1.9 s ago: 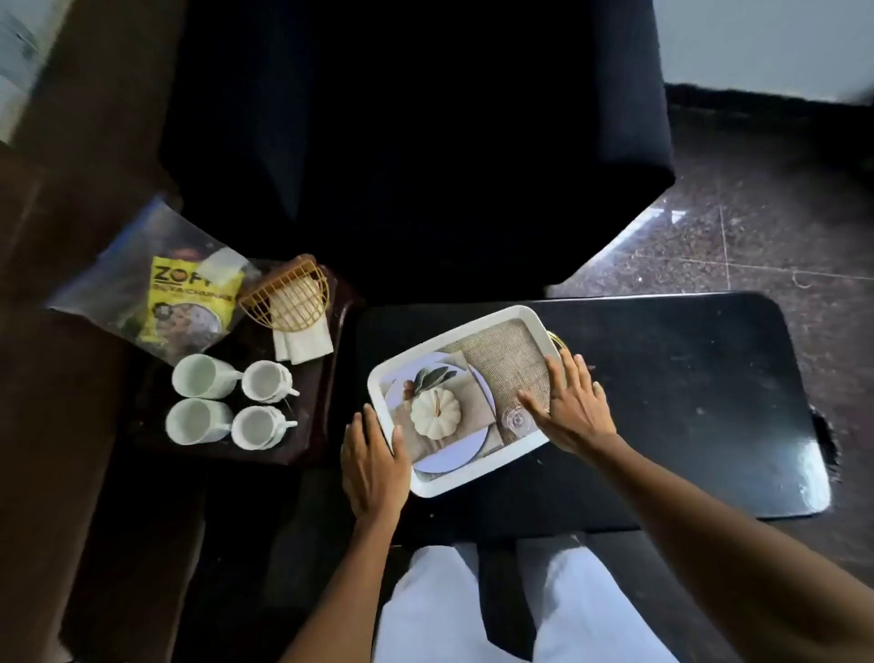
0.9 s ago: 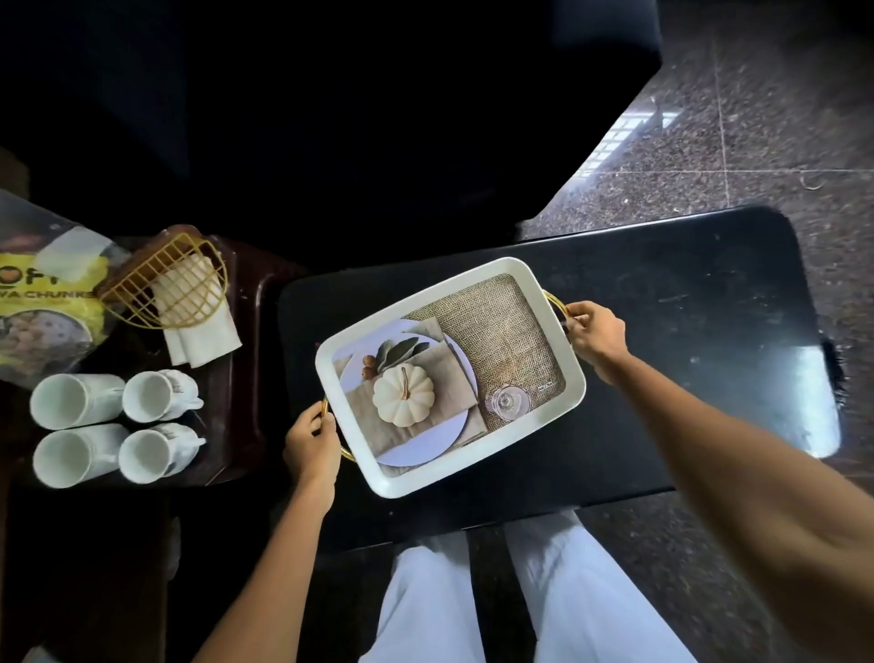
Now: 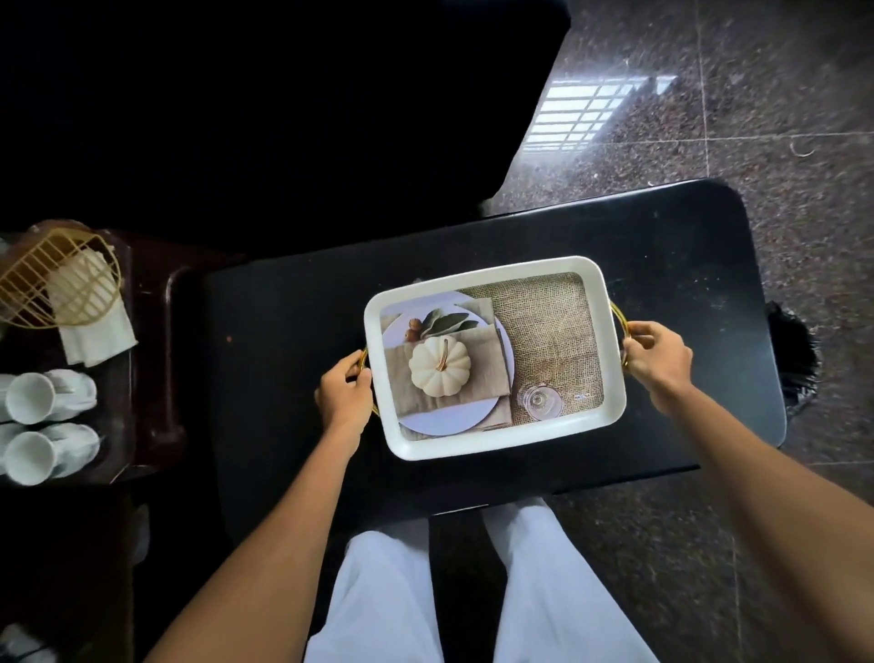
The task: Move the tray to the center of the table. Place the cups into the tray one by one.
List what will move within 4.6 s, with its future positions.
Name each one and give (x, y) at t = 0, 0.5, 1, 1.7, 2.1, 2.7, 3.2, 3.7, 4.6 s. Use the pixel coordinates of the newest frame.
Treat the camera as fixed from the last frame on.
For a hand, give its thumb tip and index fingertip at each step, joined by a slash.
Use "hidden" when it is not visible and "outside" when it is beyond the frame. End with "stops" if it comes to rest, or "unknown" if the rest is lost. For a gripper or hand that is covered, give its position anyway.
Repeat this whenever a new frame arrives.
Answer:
small white cup: (48, 454) (48, 454) (48, 454) (48, 454) (52, 460) (302, 460) (414, 426) stops
left hand: (361, 372)/(355, 351) (363, 370)/(350, 350) (143, 516)/(137, 491) (5, 490)/(8, 469) (5, 500)/(16, 476) (256, 477)/(267, 458) (383, 442)/(389, 428) (388, 442)/(393, 427) outside
right hand: (630, 340)/(626, 330) (628, 341)/(633, 326) (372, 404)/(364, 395) (87, 458)/(82, 438) (90, 469)/(91, 467) (338, 480)/(335, 480) (449, 429)/(446, 422) (450, 432)/(449, 425) (151, 439)/(149, 422)

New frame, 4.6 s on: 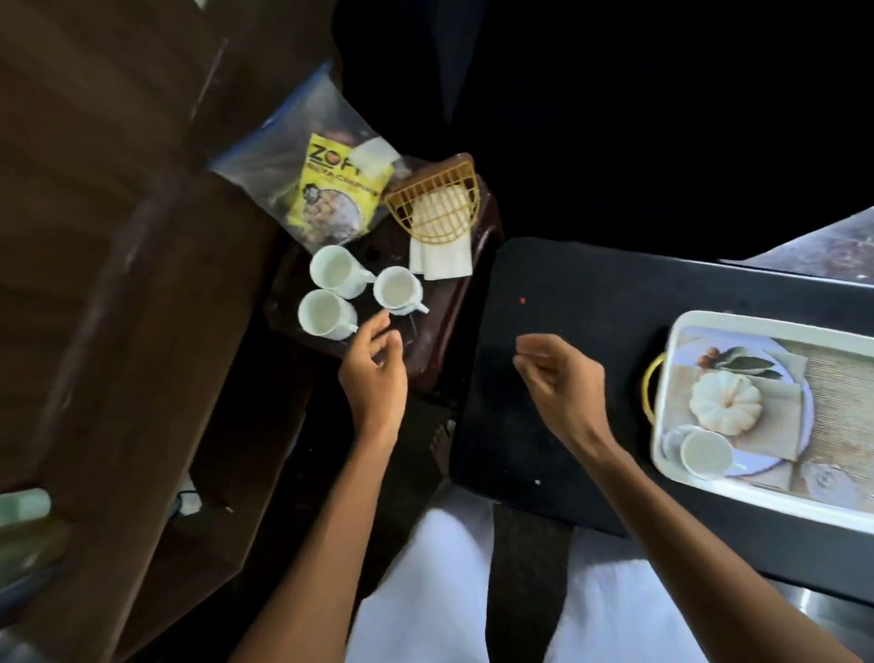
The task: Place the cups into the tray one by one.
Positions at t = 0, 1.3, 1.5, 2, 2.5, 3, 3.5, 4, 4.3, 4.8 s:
small white cup: (397, 290) (541, 356) (646, 378) (706, 393) (700, 396) stops
tall white mug: (326, 314) (326, 314) (326, 314) (326, 314) (326, 314) (326, 314) (326, 314) (331, 316) (339, 328) (594, 390)
left hand: (391, 338)/(389, 315) (515, 342)/(524, 328) (627, 368)/(631, 348) (701, 391)/(698, 373) (695, 392)/(687, 376) (590, 371)/(588, 352) (287, 330)/(287, 311) (300, 316)/(304, 302) (308, 331)/(314, 316) (565, 385)/(573, 376)
right hand: (520, 360)/(521, 345) (568, 376)/(568, 371) (681, 402)/(681, 395) (748, 407)/(747, 399) (741, 411)/(739, 404) (737, 398)/(729, 374) (435, 340)/(424, 326) (356, 338)/(355, 324) (367, 341)/(364, 331) (635, 405)/(631, 393)

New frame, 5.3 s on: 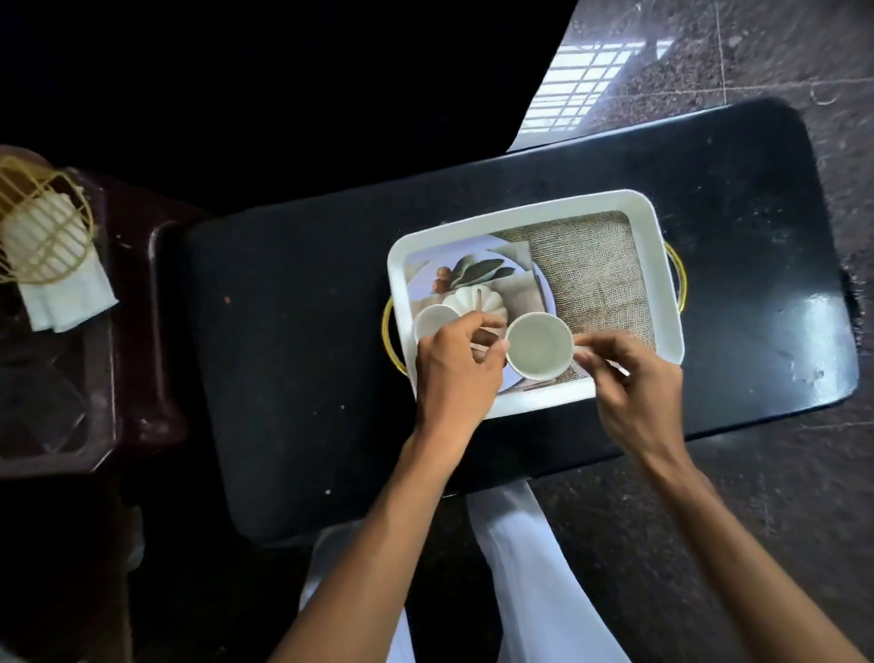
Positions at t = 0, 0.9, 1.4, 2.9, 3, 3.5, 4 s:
tall white mug: (538, 346) (532, 368) (526, 363) stops
tall white mug: outside outside outside (17, 375) (99, 361) (471, 300) (517, 302)
left hand: (502, 339)/(503, 331) (508, 347)/(505, 339) (279, 333)/(294, 316) outside (9, 369)/(18, 361) (419, 291)/(427, 287) (491, 287)/(494, 283)
right hand: (577, 352)/(571, 344) (565, 372)/(560, 361) (430, 342)/(424, 326) (48, 367)/(44, 360) (134, 356)/(127, 349) (508, 305)/(503, 291) (553, 298)/(552, 292)

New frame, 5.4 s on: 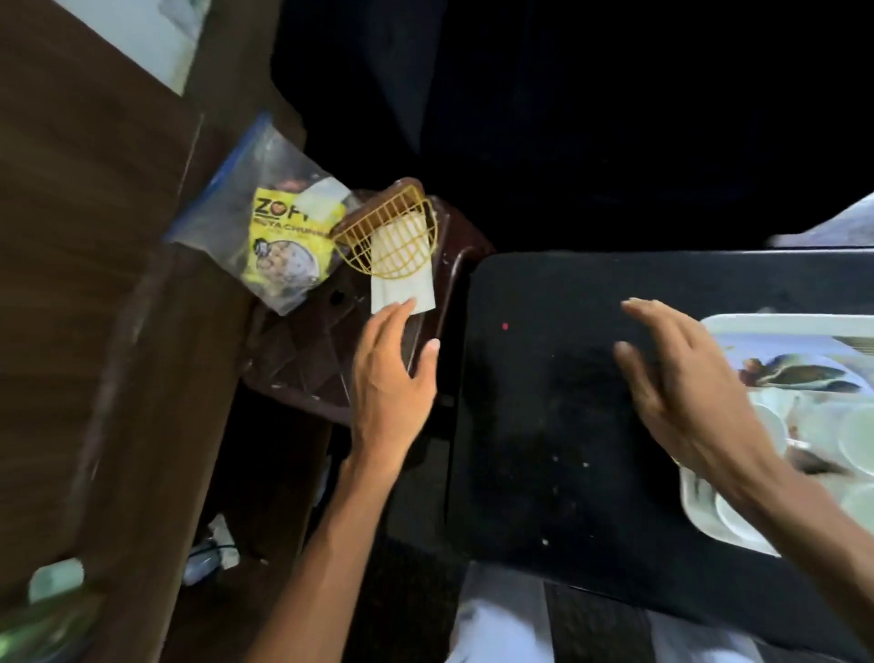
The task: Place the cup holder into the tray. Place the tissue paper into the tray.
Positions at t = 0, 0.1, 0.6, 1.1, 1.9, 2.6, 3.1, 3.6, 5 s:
gold wire holder with wooden base: (386, 230) (386, 230) (386, 230) (387, 209) outside outside outside outside outside
left hand: (430, 341)/(409, 302) (397, 331)/(375, 287) (415, 275)/(389, 189) (398, 248)/(349, 172) outside outside outside outside (397, 275)/(372, 247)
right hand: (621, 352)/(630, 311) (548, 335)/(564, 288) (396, 309)/(417, 254) (422, 289)/(461, 248) outside outside outside outside (397, 315)/(422, 274)

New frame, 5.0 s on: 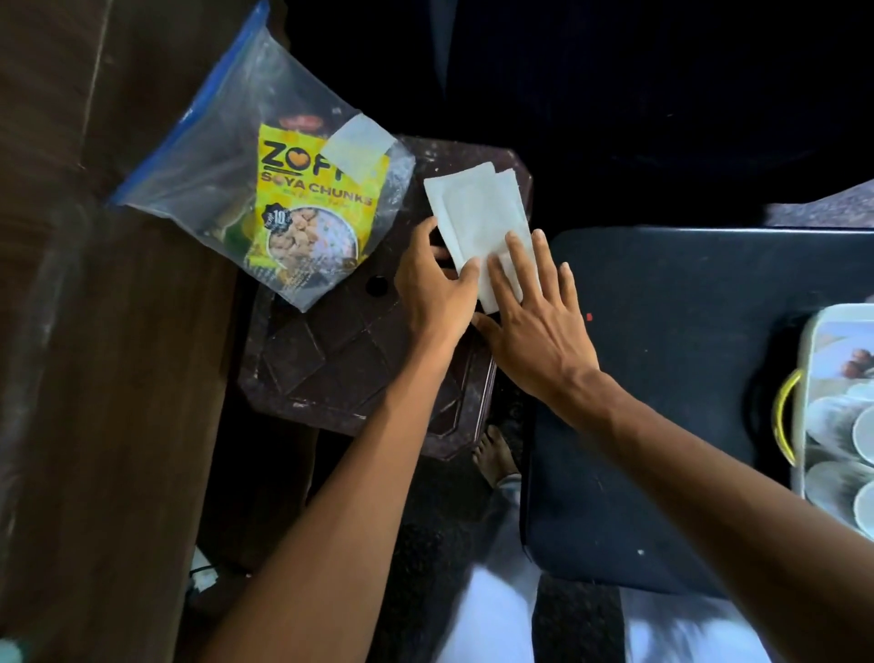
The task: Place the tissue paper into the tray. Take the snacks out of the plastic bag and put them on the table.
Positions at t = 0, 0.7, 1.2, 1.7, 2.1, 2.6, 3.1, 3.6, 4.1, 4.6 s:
folded white tissue paper: (481, 230) (600, 307) (839, 425) outside outside outside outside stops
clear zip bag of snack packets: (273, 171) (273, 171) (273, 171) (273, 171) (273, 171) (273, 171) (273, 171) (273, 171) (273, 171) (299, 175)
left hand: (474, 259)/(434, 219) (584, 325)/(576, 301) (822, 381)/(789, 376) outside outside outside outside (700, 413)/(649, 328) (253, 269)/(189, 267) (190, 170)/(183, 184)
right hand: (475, 311)/(500, 255) (639, 317)/(615, 310) outside/(868, 437) outside outside outside outside (745, 427)/(780, 337) (489, 426)/(517, 338) (521, 455)/(545, 368)

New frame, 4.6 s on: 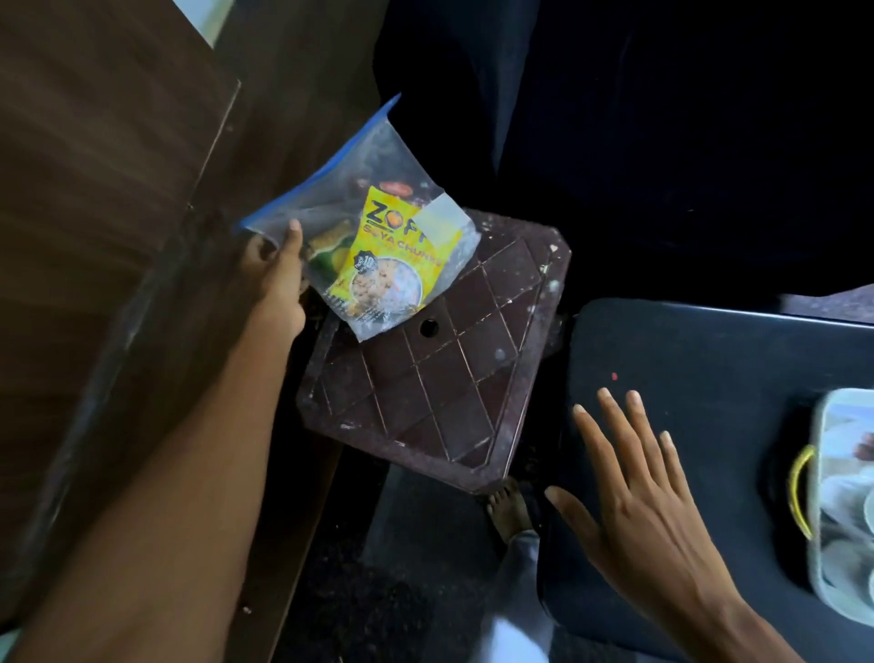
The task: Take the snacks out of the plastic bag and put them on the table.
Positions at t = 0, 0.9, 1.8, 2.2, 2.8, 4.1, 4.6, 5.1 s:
clear zip bag of snack packets: (369, 230) outside hidden hidden hidden hidden hidden hidden

